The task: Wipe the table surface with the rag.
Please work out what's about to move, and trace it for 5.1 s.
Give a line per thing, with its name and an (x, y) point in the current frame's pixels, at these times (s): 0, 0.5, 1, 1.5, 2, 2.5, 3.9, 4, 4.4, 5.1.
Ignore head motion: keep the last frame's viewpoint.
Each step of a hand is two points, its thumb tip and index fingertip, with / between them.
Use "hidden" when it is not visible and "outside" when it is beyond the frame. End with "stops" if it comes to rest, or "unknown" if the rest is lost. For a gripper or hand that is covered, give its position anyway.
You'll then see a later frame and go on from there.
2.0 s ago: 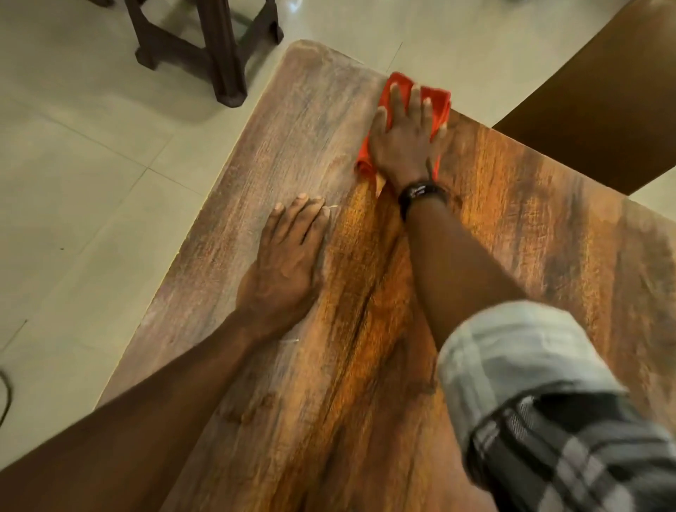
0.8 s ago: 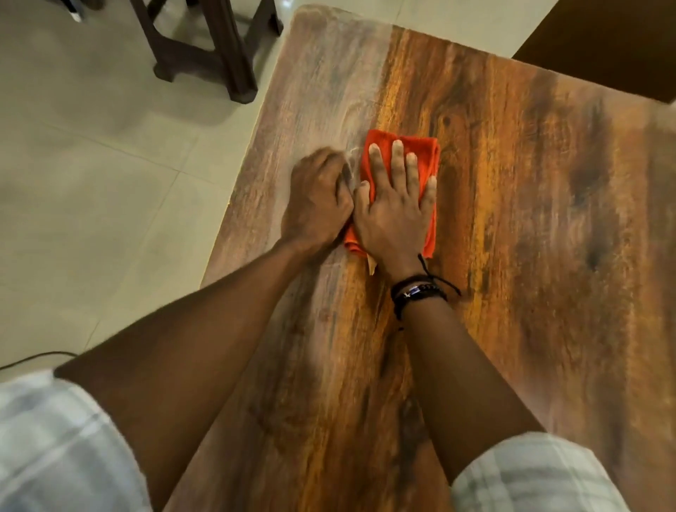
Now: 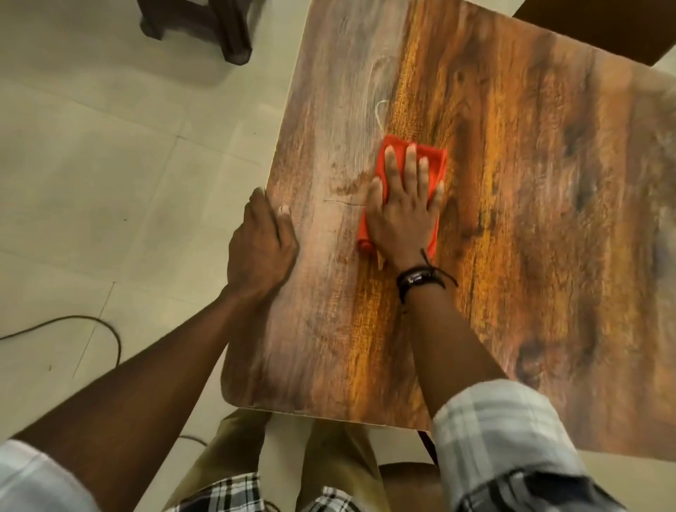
red-orange rag: (404, 197) (341, 373) (370, 231) (279, 376) (276, 261) (333, 276) (327, 246) (345, 240) (400, 62) (318, 146)
left hand: (288, 207)/(265, 190) (265, 208)/(260, 195) (259, 205)/(258, 193) (229, 210)/(248, 217) (191, 246)/(216, 252) (233, 218)/(262, 229) (238, 175)/(247, 187) (252, 136)/(256, 149) (271, 121)/(271, 138) (272, 116)/(261, 116)
right hand: (377, 184)/(395, 153) (311, 367)/(328, 325) (345, 220)/(364, 187) (242, 375)/(249, 329) (241, 262)/(247, 218) (304, 269)/(317, 228) (298, 250)/(293, 210) (321, 245)/(315, 204) (378, 55)/(383, 24) (297, 153)/(278, 119)

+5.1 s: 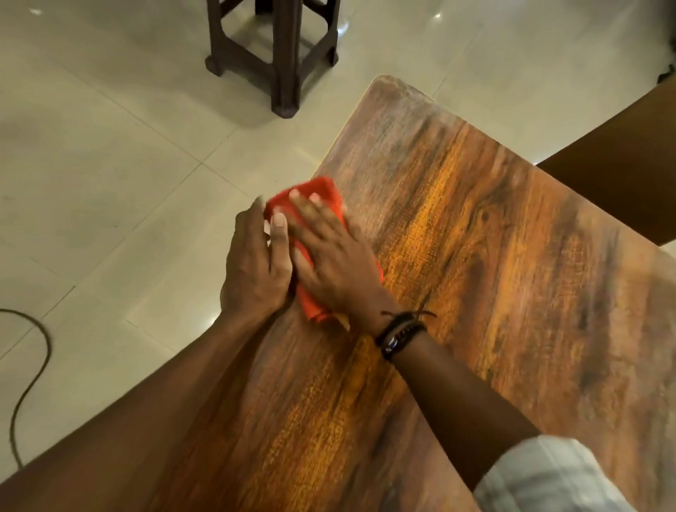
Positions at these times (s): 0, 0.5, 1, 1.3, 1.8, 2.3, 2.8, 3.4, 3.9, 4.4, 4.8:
red-orange rag: (322, 248) (386, 117) (390, 118) (506, 165) (351, 216) (421, 109) (595, 268) (450, 223) (415, 394) outside outside
left hand: (278, 215)/(270, 204) (297, 222)/(278, 197) (311, 234)/(301, 195) (307, 234)/(299, 196) (314, 234)/(306, 205) (326, 239)/(322, 203) (321, 238)/(316, 207) (328, 241)/(320, 209) (432, 407)/(422, 363) outside outside
right hand: (296, 250)/(288, 209) (361, 108)/(375, 79) (371, 105)/(386, 77) (492, 143)/(519, 137) (317, 214)/(326, 174) (400, 92)/(418, 71) (579, 249)/(592, 226) (421, 210)/(438, 175) (389, 427)/(385, 370) outside outside

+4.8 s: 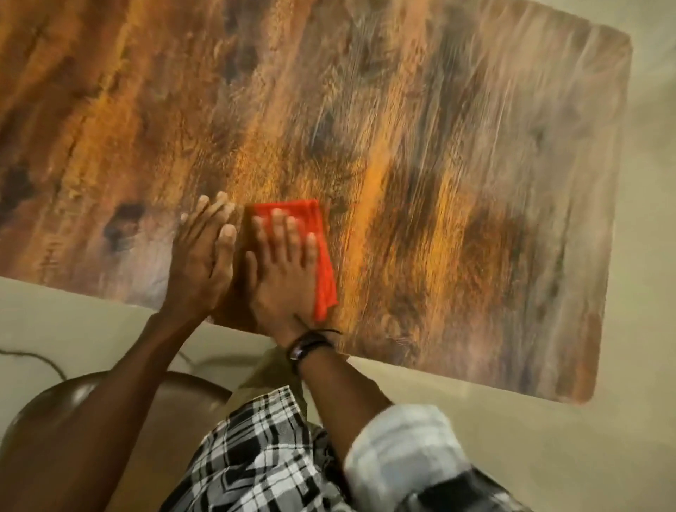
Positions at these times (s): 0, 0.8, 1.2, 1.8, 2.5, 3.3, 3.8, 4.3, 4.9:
red-orange rag: (293, 262) (552, 346) (567, 380) (565, 185) (591, 330) (578, 47) (612, 64) (594, 48) (605, 113)
left hand: (226, 228)/(230, 203) (417, 292)/(419, 264) (464, 271)/(460, 246) (502, 167)/(492, 145) (500, 167)/(495, 142) (499, 164)/(488, 129) (493, 164)/(482, 130) (491, 161)/(485, 128) (497, 150)/(489, 127)
right hand: (245, 261)/(266, 217) (545, 322)/(575, 313) (550, 363)/(575, 347) (544, 169)/(556, 144) (566, 316)/(584, 294) (561, 30)/(580, 6) (599, 46)/(617, 24) (581, 30)/(598, 8) (587, 89)/(606, 70)

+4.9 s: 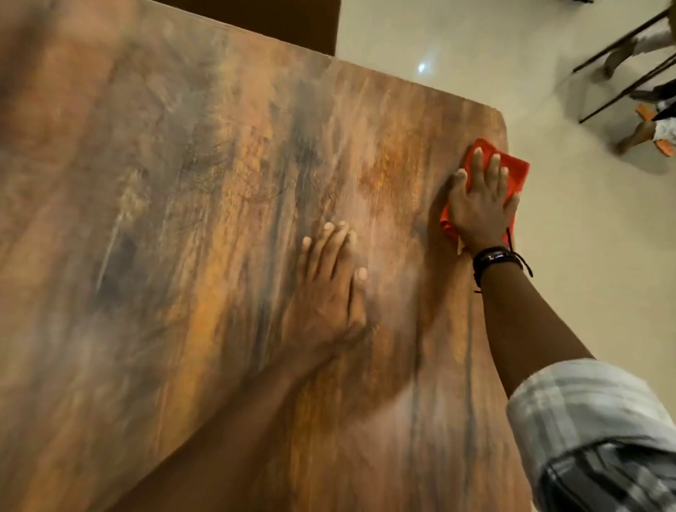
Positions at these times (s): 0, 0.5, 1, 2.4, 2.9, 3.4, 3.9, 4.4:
red-orange rag: (485, 196) (110, 83) (433, 136) (125, 185) (421, 240) (428, 333) (417, 145) (491, 282)
left hand: (357, 270)/(348, 232) (2, 195)/outside outside outside (120, 307)/(133, 267) (256, 265)/(254, 236) (316, 225)/(304, 197) (321, 275)/(316, 250)
right hand: (461, 171)/(478, 148) (44, 78)/(52, 37) (412, 116)/(435, 98) (66, 174)/(83, 123) (396, 227)/(413, 199) (395, 321)/(412, 283) (390, 138)/(399, 105) (467, 265)/(494, 238)

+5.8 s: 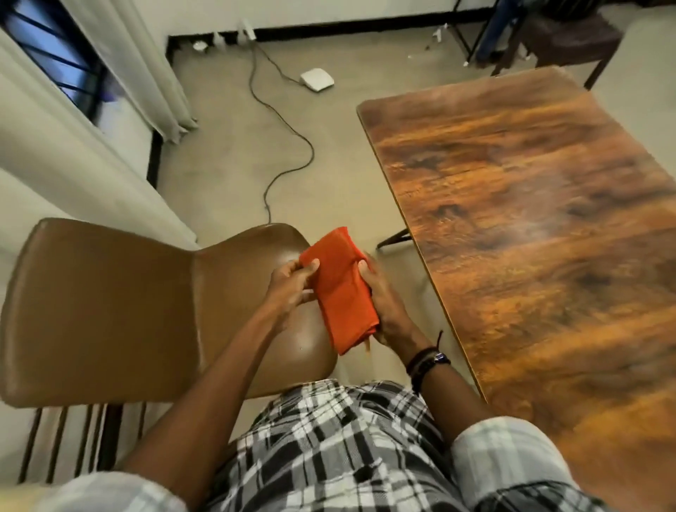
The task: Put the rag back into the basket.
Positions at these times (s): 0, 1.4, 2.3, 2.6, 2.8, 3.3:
red-orange rag: (340, 289) (307, 252) (320, 222) (296, 252) (266, 286) (121, 429)
left hand: (317, 257)/(318, 257) (294, 232)/(297, 232) (292, 239)/(291, 235) (261, 272)/(258, 268) (233, 311)/(221, 307) (98, 478)/(67, 489)
right hand: (358, 260)/(347, 248) (316, 224)/(309, 227) (351, 168)/(343, 168) (334, 197)/(327, 197) (299, 228)/(294, 229) (134, 348)/(127, 354)

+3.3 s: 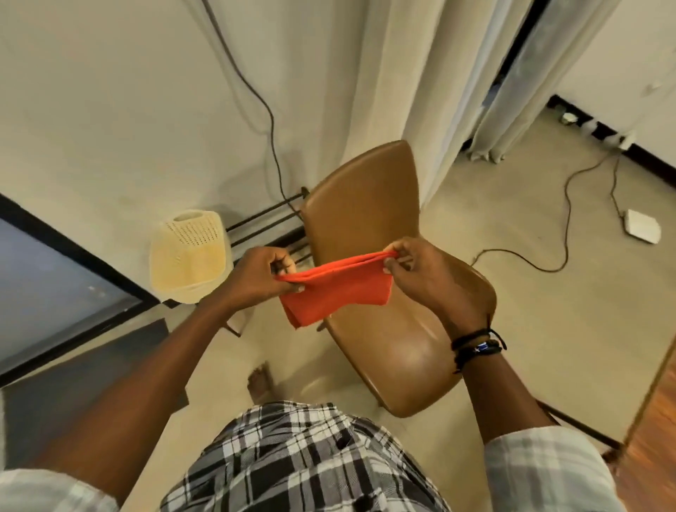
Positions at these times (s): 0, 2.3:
red-orange rag: (336, 287) (204, 268)
left hand: (301, 292)/(294, 280) (198, 286)/(192, 262)
right hand: (389, 260)/(384, 258) (207, 261)/(214, 247)

